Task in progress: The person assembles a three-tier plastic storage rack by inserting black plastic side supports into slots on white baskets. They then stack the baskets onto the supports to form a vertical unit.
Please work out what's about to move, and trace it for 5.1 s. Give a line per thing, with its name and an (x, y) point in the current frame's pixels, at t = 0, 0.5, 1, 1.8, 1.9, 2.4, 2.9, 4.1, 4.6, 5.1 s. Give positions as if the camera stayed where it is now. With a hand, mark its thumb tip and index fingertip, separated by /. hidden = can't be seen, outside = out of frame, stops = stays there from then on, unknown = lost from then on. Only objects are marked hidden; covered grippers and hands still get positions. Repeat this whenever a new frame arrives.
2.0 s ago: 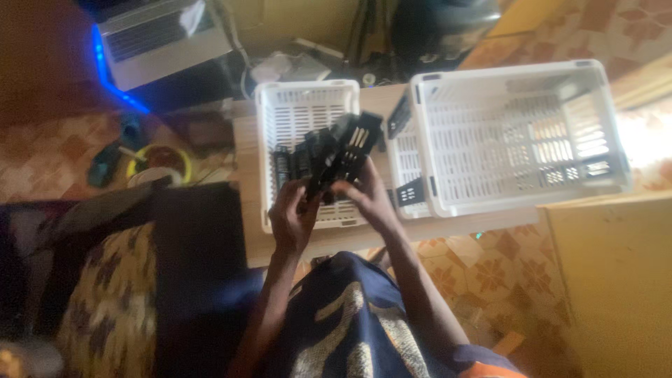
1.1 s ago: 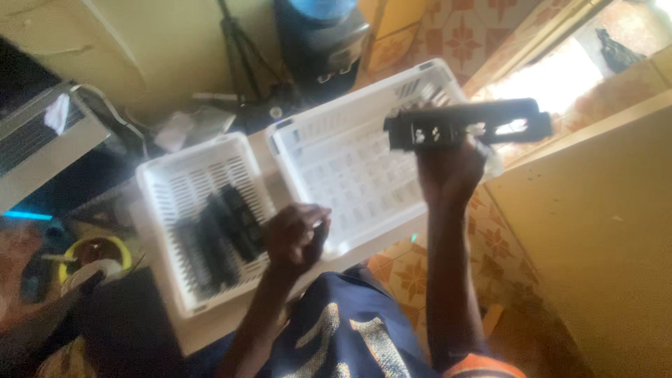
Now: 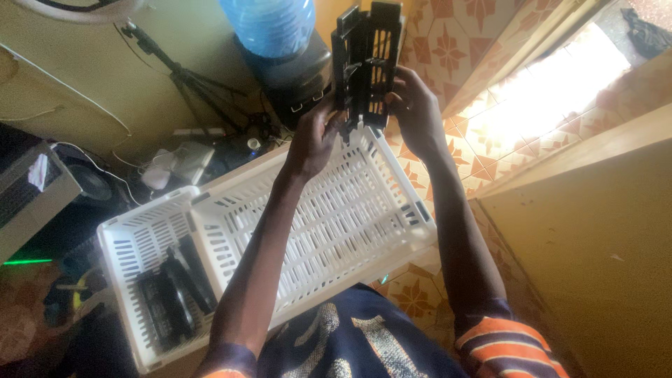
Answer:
black L-shaped corner support: (365, 67) (372, 74) (369, 76) (375, 80) (380, 83) (374, 92) stops
flat black slotted support: (186, 281) (186, 281) (186, 281) (186, 281) (186, 281) (186, 281) (186, 281) (195, 289) (218, 263) (198, 277)
left hand: (344, 113)/(350, 91) (340, 101)/(348, 85) (342, 103)/(347, 87) (354, 103)/(345, 96) (356, 106)/(350, 101) (349, 109)/(346, 101) (350, 108)/(346, 100) (180, 290)/(175, 294) (230, 281)/(219, 283) (192, 312)/(198, 299)
right hand: (388, 96)/(387, 68) (389, 111)/(394, 92) (386, 111)/(393, 95) (384, 124)/(394, 116) (383, 127)/(393, 111) (376, 117)/(379, 108) (374, 119)/(374, 114) (168, 284)/(179, 275) (175, 301)/(185, 291) (172, 303)/(177, 284)

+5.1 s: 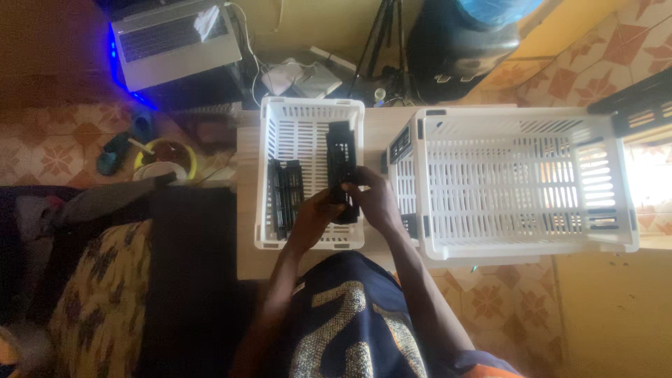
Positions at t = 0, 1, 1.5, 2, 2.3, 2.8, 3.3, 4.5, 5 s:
flat black slotted support: (342, 176) (443, 202) (566, 214) (532, 183) (511, 200) (552, 199) outside (574, 235) (587, 211)
left hand: (342, 204)/(344, 195) (476, 214)/(476, 174) (545, 228)/(532, 197) (614, 171)/(599, 152) (634, 178)/(613, 171) (578, 217)/(573, 193) (565, 245)/(587, 222) (628, 233)/(631, 209) (611, 232)/(627, 197)
right hand: (344, 185)/(345, 171) (461, 189)/(487, 160) (624, 209)/(614, 187) (622, 210)/(643, 190) (598, 195)/(553, 178) (643, 204)/(628, 179) outside (666, 203)/(655, 207) (647, 190)/(666, 193)

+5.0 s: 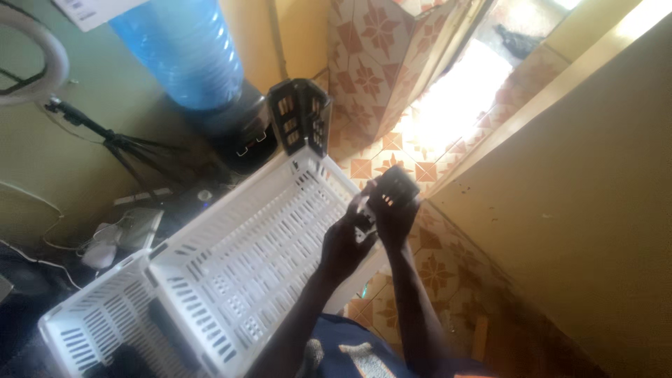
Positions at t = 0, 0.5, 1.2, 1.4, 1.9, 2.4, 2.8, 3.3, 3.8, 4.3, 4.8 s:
flat black slotted support: (391, 194) (417, 185) stops
flat black slotted support: (170, 331) (170, 331) (170, 331) (182, 346) (146, 365) outside outside outside outside outside outside
left hand: (376, 231)/(363, 198) (206, 292)/(205, 283) (193, 372)/(187, 372) (210, 353)/(190, 355) (166, 376)/(164, 372) outside outside outside outside/(218, 370) outside outside/(212, 374)
right hand: (370, 184)/(383, 177) (265, 258)/(269, 249) outside outside outside/(163, 360) outside outside/(117, 377) (142, 336)/(130, 335) outside/(124, 360) outside outside

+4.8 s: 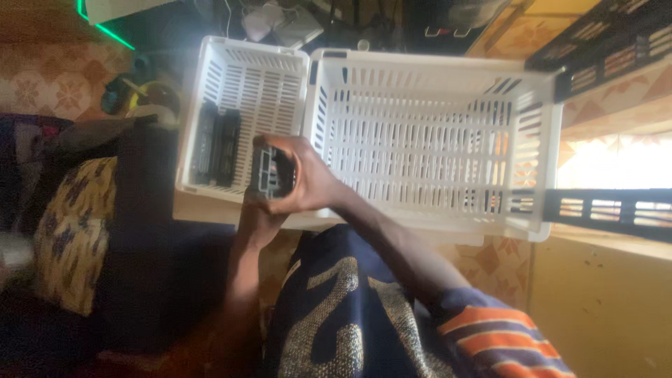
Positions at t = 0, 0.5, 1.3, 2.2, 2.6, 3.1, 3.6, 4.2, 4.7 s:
flat black slotted support: (273, 172) (277, 175) (259, 181) stops
black L-shaped corner support: (215, 145) (215, 145) (221, 147) (227, 34) (263, 13) outside outside (297, 8) (295, 28)
left hand: (301, 195)/(290, 176) (298, 188)/(291, 172) (210, 153)/(197, 146) (224, 77)/(222, 65) (250, 58)/(247, 38) (282, 43)/(274, 22) (284, 60)/(273, 37) (291, 57)/(280, 39) (296, 69)/(283, 55)
right hand: (268, 206)/(259, 144) (268, 198)/(267, 168) (324, 151)/(283, 135) (255, 81)/(266, 58) (294, 63)/(298, 58) (310, 17)/outside (310, 26)/(307, 9) (317, 28)/(313, 10) (316, 29)/(309, 5)

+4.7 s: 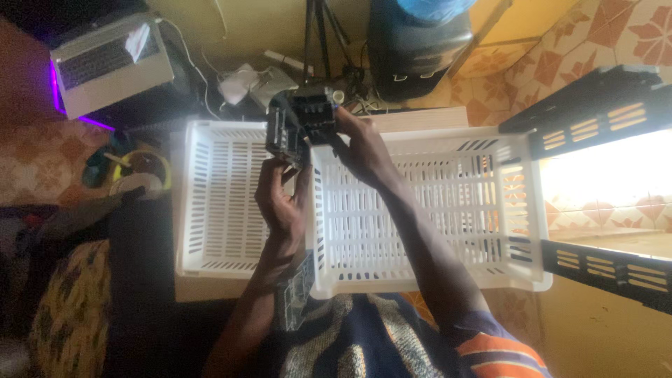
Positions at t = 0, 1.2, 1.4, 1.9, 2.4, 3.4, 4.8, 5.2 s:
black L-shaped corner support: (299, 124) (318, 119) (323, 121) (292, 137) (318, 139) stops
white slotted plastic basket: (239, 200) (239, 200) (239, 200) (252, 201) (235, 210) (360, 335) (480, 333) (533, 243)
left hand: (310, 168)/(297, 158) (332, 138)/(328, 119) (335, 152)/(316, 112) (205, 227)/(182, 219) (195, 254)/(203, 243) outside (278, 319)/(298, 270) (263, 119)/(293, 87)
right hand: (323, 131)/(314, 113) (325, 72)/(298, 76) (319, 65)/(295, 70) (321, 138)/(348, 100) (368, 236)/(375, 222) outside/(456, 343) outside outside/(563, 343)

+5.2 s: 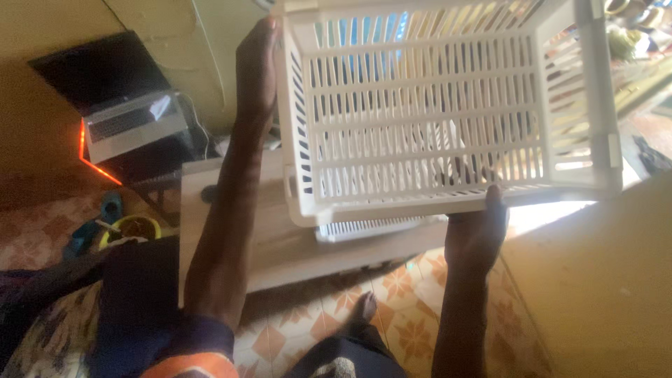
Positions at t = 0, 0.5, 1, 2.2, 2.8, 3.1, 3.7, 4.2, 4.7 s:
white slotted plastic basket: (441, 105) (414, 98) (424, 112) (400, 116) (418, 142) (403, 137) (370, 97) (357, 76) (355, 78)
left hand: (268, 24)/(285, 22) (284, 46)/(294, 51) (274, 44)/(306, 52) (290, 67)/(317, 93) (285, 70)/(321, 88) (273, 51)/(307, 70) (230, 71)/(242, 68) (464, 179)/(462, 120) (471, 178)/(443, 114)
right hand: (492, 197)/(480, 175) (467, 169)/(451, 164) (505, 186)/(513, 180) (295, 155)/(293, 111) (314, 144)/(327, 120) (318, 153)/(315, 137) (364, 134)/(363, 125) (472, 105)/(475, 87) (469, 104)/(445, 93)

